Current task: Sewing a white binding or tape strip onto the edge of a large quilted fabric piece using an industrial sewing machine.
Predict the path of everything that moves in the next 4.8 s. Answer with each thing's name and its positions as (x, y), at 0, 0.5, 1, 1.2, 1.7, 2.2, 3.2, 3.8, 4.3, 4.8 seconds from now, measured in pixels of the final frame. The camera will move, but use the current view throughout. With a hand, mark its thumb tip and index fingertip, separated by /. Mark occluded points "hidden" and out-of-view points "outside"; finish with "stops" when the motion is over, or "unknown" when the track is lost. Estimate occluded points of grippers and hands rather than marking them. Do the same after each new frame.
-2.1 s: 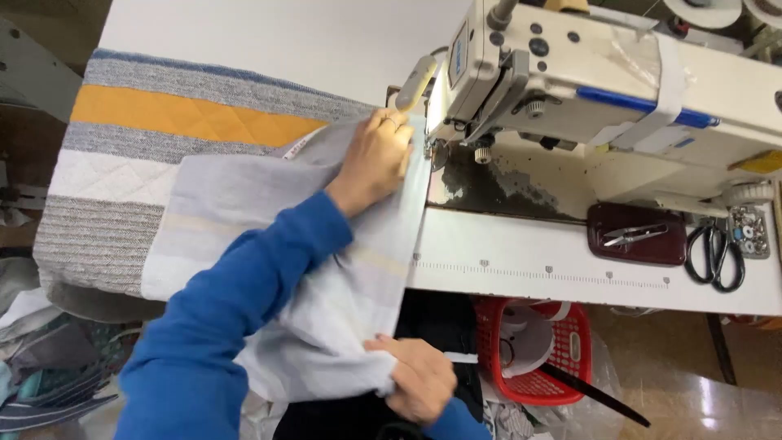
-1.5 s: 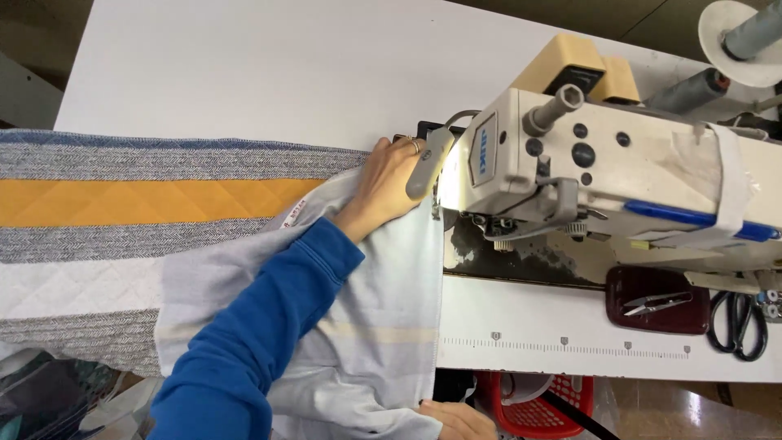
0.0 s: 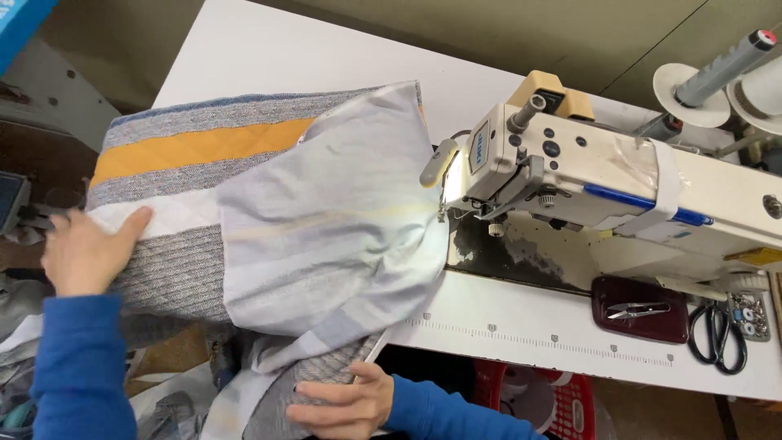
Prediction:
large grey striped quilted fabric: (177, 238) (209, 194) (181, 217) (181, 217) (172, 237) (166, 231) (185, 245) (182, 247) (186, 246) (176, 240)
white binding tape strip: (376, 348) (445, 326) (425, 323) (402, 309) (413, 323) (425, 340) (438, 354) (435, 348) (437, 348) (434, 333)
left hand: (151, 204)/(84, 207) (179, 90)/(154, 103) (433, 362)/(410, 371) (392, 337)/(412, 340) (401, 362)/(427, 364) outside (423, 339)/(418, 326) (433, 274)/(424, 280) (436, 277)/(446, 289) outside/(486, 437)
right hand: (323, 430)/(305, 421) (421, 425)/(402, 433) outside/(373, 430) (482, 287)/(489, 263) (434, 245)/(426, 227) (419, 417)/(442, 376) (418, 430)/(419, 424) (426, 431)/(414, 419) (424, 432)/(416, 420) (433, 434)/(429, 427)

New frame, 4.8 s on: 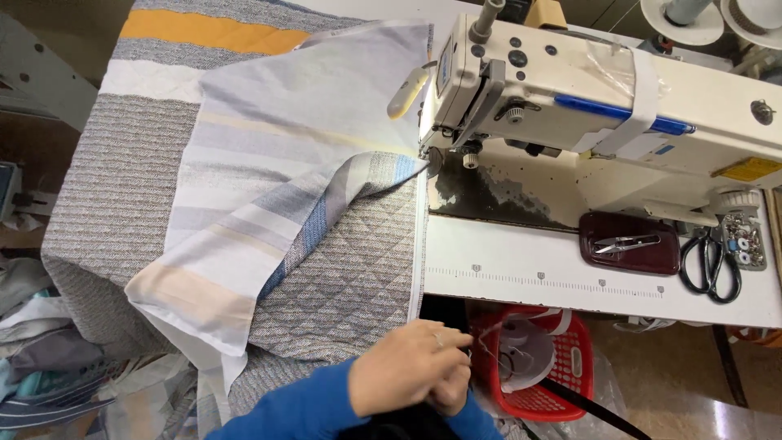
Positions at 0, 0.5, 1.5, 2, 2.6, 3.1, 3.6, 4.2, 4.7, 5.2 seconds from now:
large grey striped quilted fabric: (137, 183) (123, 197) (135, 184) (135, 177) (125, 145) (169, 98) (186, 89) (149, 160) (231, 84) (147, 111)
thin pale striped fabric panel: (275, 171) (272, 175) (307, 204) (309, 199) (327, 198) (341, 160) (296, 78) (284, 183) stops
white binding tape strip: (418, 275) (417, 284) (415, 373) (414, 368) hidden hidden (425, 236) (440, 234) (451, 232) (397, 272)
left hand: (443, 374)/(466, 365) (258, 274)/(248, 263) (406, 368)/(410, 361) (414, 380)/(406, 366) (418, 142)/(405, 100) (428, 84)/(417, 66) (430, 31)/(415, 14) (88, 143)/(79, 172) outside (180, 127)/(127, 93)
right hand: (418, 369)/(416, 364) (404, 367)/(396, 358) (415, 380)/(412, 365) (407, 376)/(416, 368) (403, 327)/(395, 317) (413, 255)/(398, 261) (426, 208)/(414, 198) (402, 250)/(371, 255) (453, 263)/(470, 249) (359, 412)/(332, 386)

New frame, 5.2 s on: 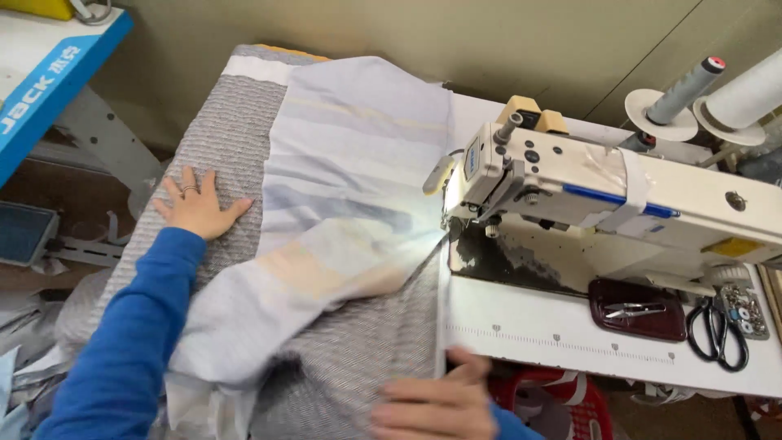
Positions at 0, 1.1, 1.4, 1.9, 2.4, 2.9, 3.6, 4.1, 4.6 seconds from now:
large grey striped quilted fabric: (232, 183) (214, 249) (224, 233) (231, 233) (222, 233) (219, 238) (214, 232) (207, 207) (246, 178)
thin pale striped fabric panel: (342, 214) (342, 214) (342, 214) (342, 214) (344, 257) (361, 260) (362, 248) (364, 246) (373, 200)
white binding tape strip: (442, 324) (419, 389) (450, 381) (452, 359) (450, 354) outside outside hidden hidden
left hand: (246, 194)/(205, 166) outside/(399, 434) outside outside (288, 395)/(307, 382) (434, 420)/(436, 420) (420, 255)/(417, 255) (454, 199)/(438, 183) (455, 154)/(440, 144)
right hand: outside/(386, 427) (430, 410)/(429, 400) (422, 434)/(424, 429) outside/(427, 431) outside/(425, 432) (442, 434)/(435, 431) (441, 439)/(429, 431) (456, 406)/(447, 401) (455, 314)/(438, 318)

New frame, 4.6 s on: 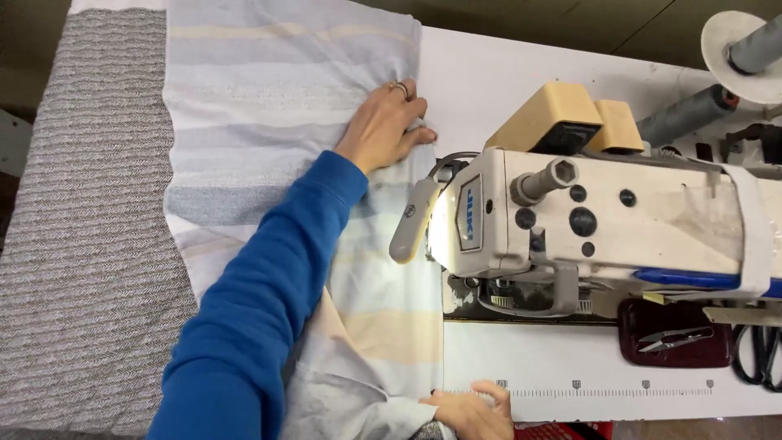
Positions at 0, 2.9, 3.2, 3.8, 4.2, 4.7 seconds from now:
large grey striped quilted fabric: (92, 244) (53, 332) (53, 332) (47, 377) (54, 378) (23, 386)
thin pale striped fabric panel: (318, 232) (263, 346) stops
white binding tape strip: hidden outside (403, 419) outside outside outside
left hand: (436, 134)/(414, 119) outside outside outside outside outside
right hand: (444, 419)/(421, 408) outside outside outside outside outside

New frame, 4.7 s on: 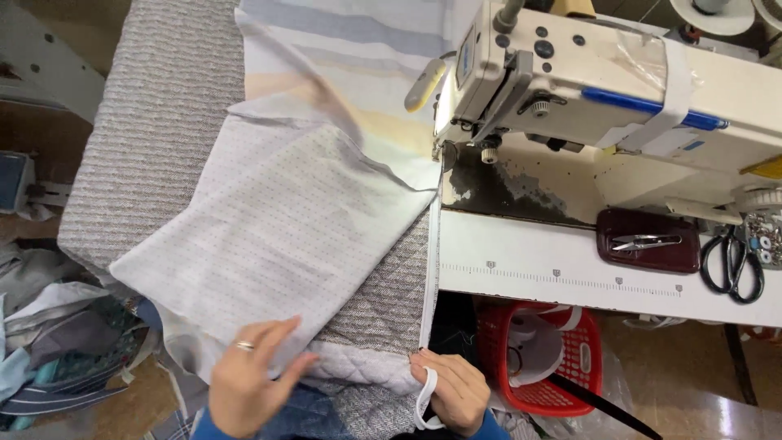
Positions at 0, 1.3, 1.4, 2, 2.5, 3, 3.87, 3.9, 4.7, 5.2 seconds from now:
large grey striped quilted fabric: (147, 153) (139, 177) (131, 187) (153, 181) (151, 159) (165, 133) (196, 109) (195, 109) (181, 116) (209, 119)
thin pale striped fabric panel: (299, 202) (314, 219) (323, 223) (324, 218) (346, 213) (350, 200) (344, 130) (345, 129) (324, 162) (324, 162)
white binding tape strip: (430, 299) (428, 295) (430, 419) (428, 407) hidden hidden (437, 228) (438, 229) (455, 278) (459, 288)
left hand: (315, 356)/(296, 320) (311, 387)/(344, 373) (406, 396)/(400, 405) (432, 385)/(412, 381) (436, 136)/(428, 128) (409, 110)/(427, 81) (448, 12)/outside (448, 9)/outside (115, 40)/(109, 47) (131, 13)/outside
right hand: (418, 374)/(413, 366) (406, 380)/(420, 360) (431, 372)/(419, 369) (424, 379)/(431, 354) (408, 382)/(399, 362) (417, 326)/(410, 331) (433, 204)/(423, 200) (432, 202)/(424, 201) (422, 227)/(417, 225) unknown

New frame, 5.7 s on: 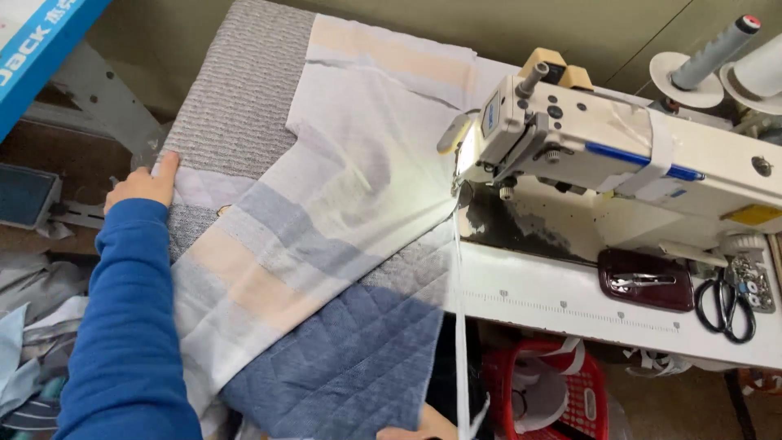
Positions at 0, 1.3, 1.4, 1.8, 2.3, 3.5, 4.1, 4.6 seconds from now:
large grey striped quilted fabric: (220, 171) (220, 185) (221, 189) (217, 188) (209, 198) (217, 195) (219, 190) (231, 175)
thin pale striped fabric panel: (342, 202) (342, 202) (342, 202) (342, 202) (326, 228) (343, 238) (341, 233) (357, 235)
white binding tape strip: (462, 336) (445, 336) (442, 335) (444, 325) (440, 316) (434, 423) (433, 415) hidden
left hand: (173, 152)/(147, 174) outside outside (382, 378)/(373, 361) (208, 355)/(227, 374) (425, 395)/(437, 389) (435, 397)/(425, 385) (451, 178)/(440, 154)
right hand: (383, 413)/(362, 394) (438, 413)/(427, 400) (427, 409)/(428, 406) (427, 408)/(428, 402) (420, 401)/(422, 399) (443, 409)/(433, 407) (443, 413)/(426, 394) (451, 403)/(436, 393)

